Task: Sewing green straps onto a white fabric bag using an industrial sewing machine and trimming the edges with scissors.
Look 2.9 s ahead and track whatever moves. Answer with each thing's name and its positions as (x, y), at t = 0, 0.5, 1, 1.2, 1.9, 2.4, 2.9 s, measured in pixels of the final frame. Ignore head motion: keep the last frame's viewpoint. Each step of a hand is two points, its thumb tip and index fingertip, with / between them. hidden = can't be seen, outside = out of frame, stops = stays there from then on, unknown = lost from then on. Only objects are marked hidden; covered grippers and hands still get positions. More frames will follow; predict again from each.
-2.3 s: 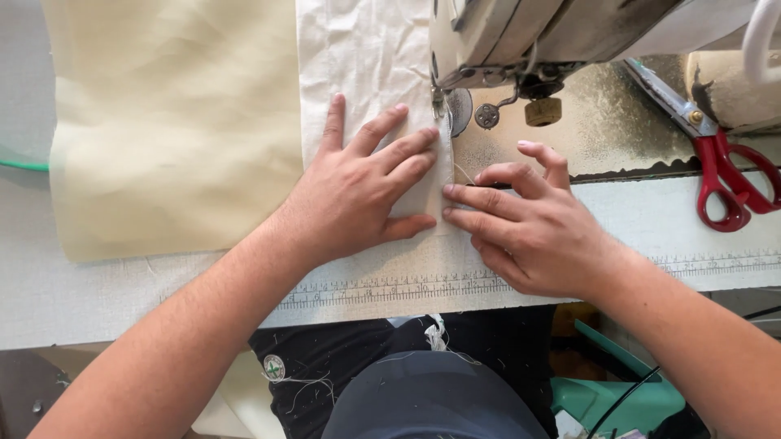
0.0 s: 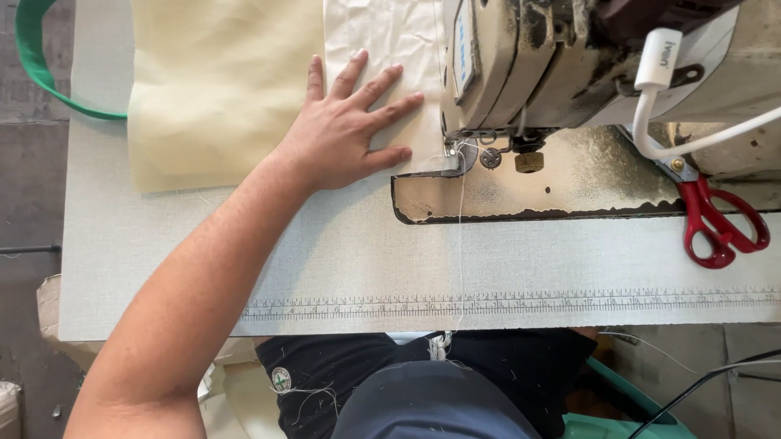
white and cream fabric bag with green straps: (287, 79) (287, 81) (321, 313) (326, 309) (308, 313) (311, 301) (306, 285)
left hand: (413, 153)/(424, 94) (160, 147)/(124, 109) (248, 389)/(238, 350) (240, 289)/(210, 234) (420, 251)/(425, 212) (453, 237)/(447, 191) (454, 233)/(447, 178)

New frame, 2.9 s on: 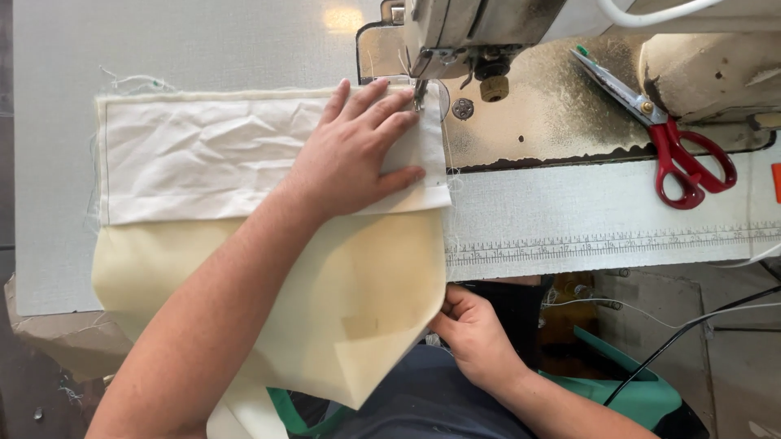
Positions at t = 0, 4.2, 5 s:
white and cream fabric bag with green straps: (275, 232) (202, 227) (224, 241)
red-handled scissors: (660, 127) (665, 123) (681, 137)
left hand: (423, 171)/(415, 117) (345, 171)/(297, 89) (338, 163)/(298, 87)
right hand: (416, 312)/(409, 301) (660, 160)/(661, 139) (712, 191)/(705, 156)

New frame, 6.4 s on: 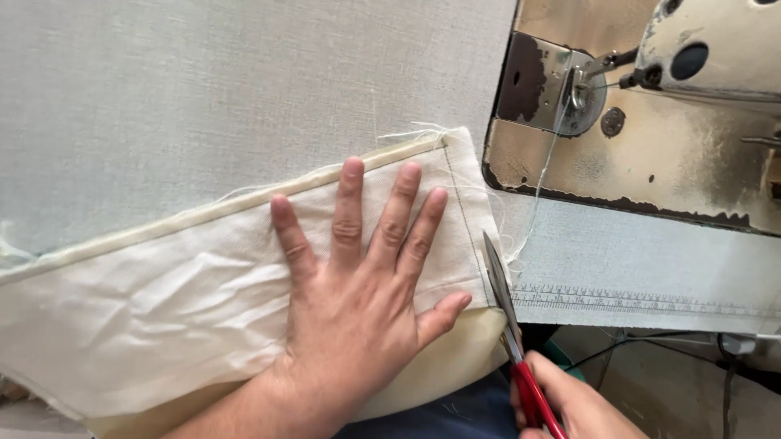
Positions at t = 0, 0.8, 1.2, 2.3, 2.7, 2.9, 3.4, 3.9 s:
white and cream fabric bag with green straps: (275, 329) (267, 316) (264, 321) (194, 292) (167, 144) (142, 12) (178, 150) (202, 165)
red-handled scissors: (519, 360) (497, 306) (499, 288) (549, 262) (663, 280) (597, 336) (544, 404) (530, 389)
white fabric offcut strip: hidden hidden (510, 183) (510, 183) (647, 167) (660, 178) stops
left hand: (474, 305)/(446, 186) (465, 300)/(435, 189) (466, 301)/(435, 190) (420, 241)/(385, 112) unknown
right hand: (507, 428)/(512, 402) (482, 378)/(471, 347) (493, 356)/(488, 336) (559, 323)/(605, 323) (644, 330)/(646, 331) (595, 393)/(592, 397) outside outside

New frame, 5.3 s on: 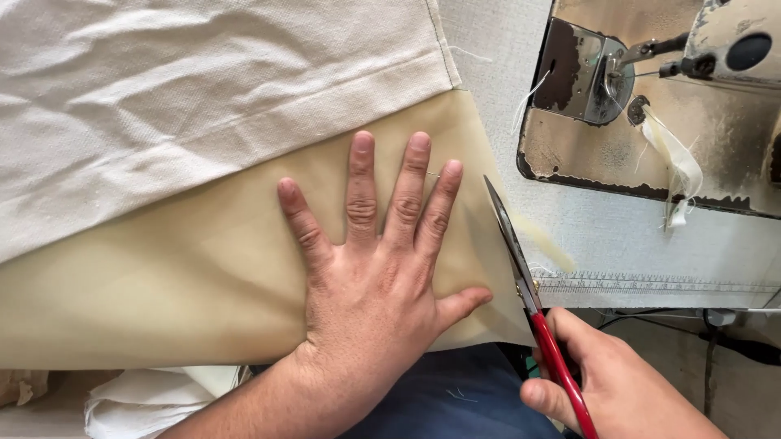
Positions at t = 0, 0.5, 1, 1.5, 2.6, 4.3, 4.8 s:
white and cream fabric bag with green straps: (244, 171) (232, 174) (219, 177) (233, 161) (276, 235) hidden (260, 253)
red-handled scissors: (535, 311) (520, 278) (513, 245) (518, 248) (731, 166) hidden outside
white fabric offcut strip: (675, 162) (675, 162) (675, 162) (675, 162) (759, 123) hidden outside
thin cream lining offcut strip: (543, 241) (543, 241) (543, 241) (543, 241) (713, 144) hidden hidden
left hand: (491, 301)/(460, 159) (490, 302)/(460, 157) (490, 299)/(456, 156) (497, 306)/(468, 162) outside unknown
right hand: (512, 382)/(543, 369) (504, 351)/(510, 332) (493, 313)/(530, 318) (497, 306)/(526, 319) (674, 205)/(697, 210) unknown

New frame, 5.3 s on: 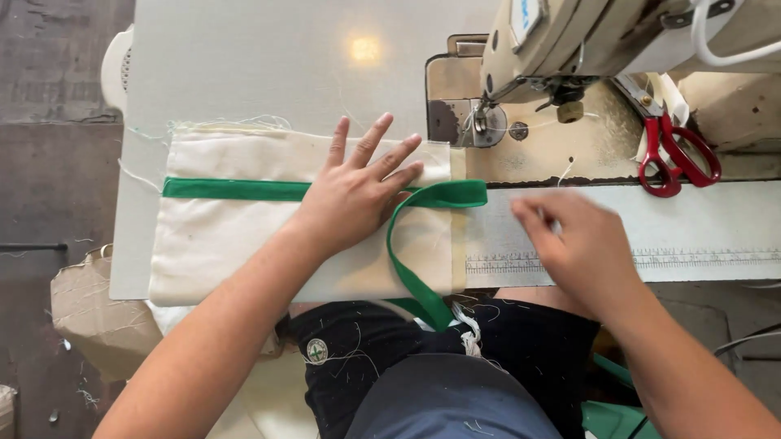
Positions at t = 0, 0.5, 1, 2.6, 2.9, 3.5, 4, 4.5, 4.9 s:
white and cream fabric bag with green straps: (311, 226) (330, 230) (351, 226) (344, 221) (341, 220) (348, 221) (345, 237) stops
left hand: (410, 195)/(421, 163) (454, 231)/(461, 181) (475, 212)/(475, 158) (479, 199)/(471, 150) (476, 198)/(471, 150) (441, 249)/(431, 184) (479, 225)/(474, 159) (347, 149)/(337, 141) (264, 198)/(283, 203)
right hand: (511, 224)/(502, 220) (489, 179)/(483, 157) (504, 172)/(494, 147) (506, 90)/(506, 87) (519, 118)/(533, 129) (469, 316)/(463, 294) (465, 326)/(456, 323) (458, 326)/(448, 318) (458, 318)/(449, 309)

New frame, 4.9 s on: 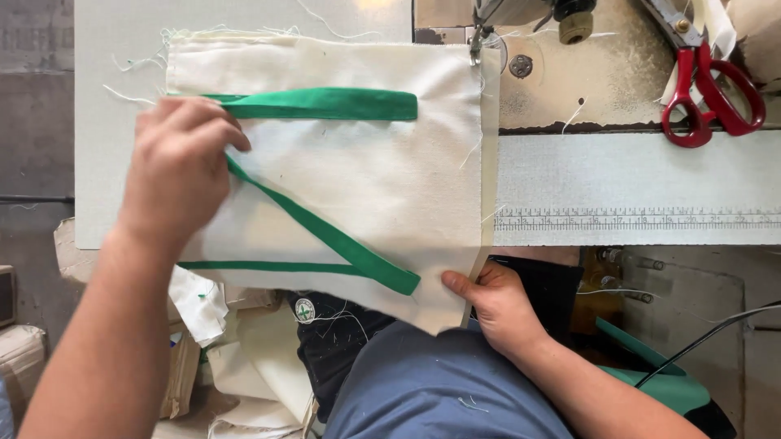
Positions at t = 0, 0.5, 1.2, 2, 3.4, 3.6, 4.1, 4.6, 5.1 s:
white and cream fabric bag with green straps: (327, 183) (329, 181) (328, 185) (324, 180) (328, 154) (327, 155) (326, 148) (323, 134) (321, 124)
left hand: (229, 141)/(250, 146) (258, 205)/(240, 169) (213, 189)/(232, 139) (329, 194)/(305, 111) (157, 211)/(114, 198) (208, 250)/(150, 244) (189, 260)/(130, 225) (482, 233)/(475, 163) (485, 211)/(470, 139)
right hand: (447, 277)/(439, 268) (448, 274)/(442, 262) (451, 273)/(444, 261) (447, 208)/(458, 133) (550, 271)/(529, 257) (501, 272)/(464, 257) (477, 273)/(474, 267) (475, 273)/(465, 280) (486, 229)/(488, 200)

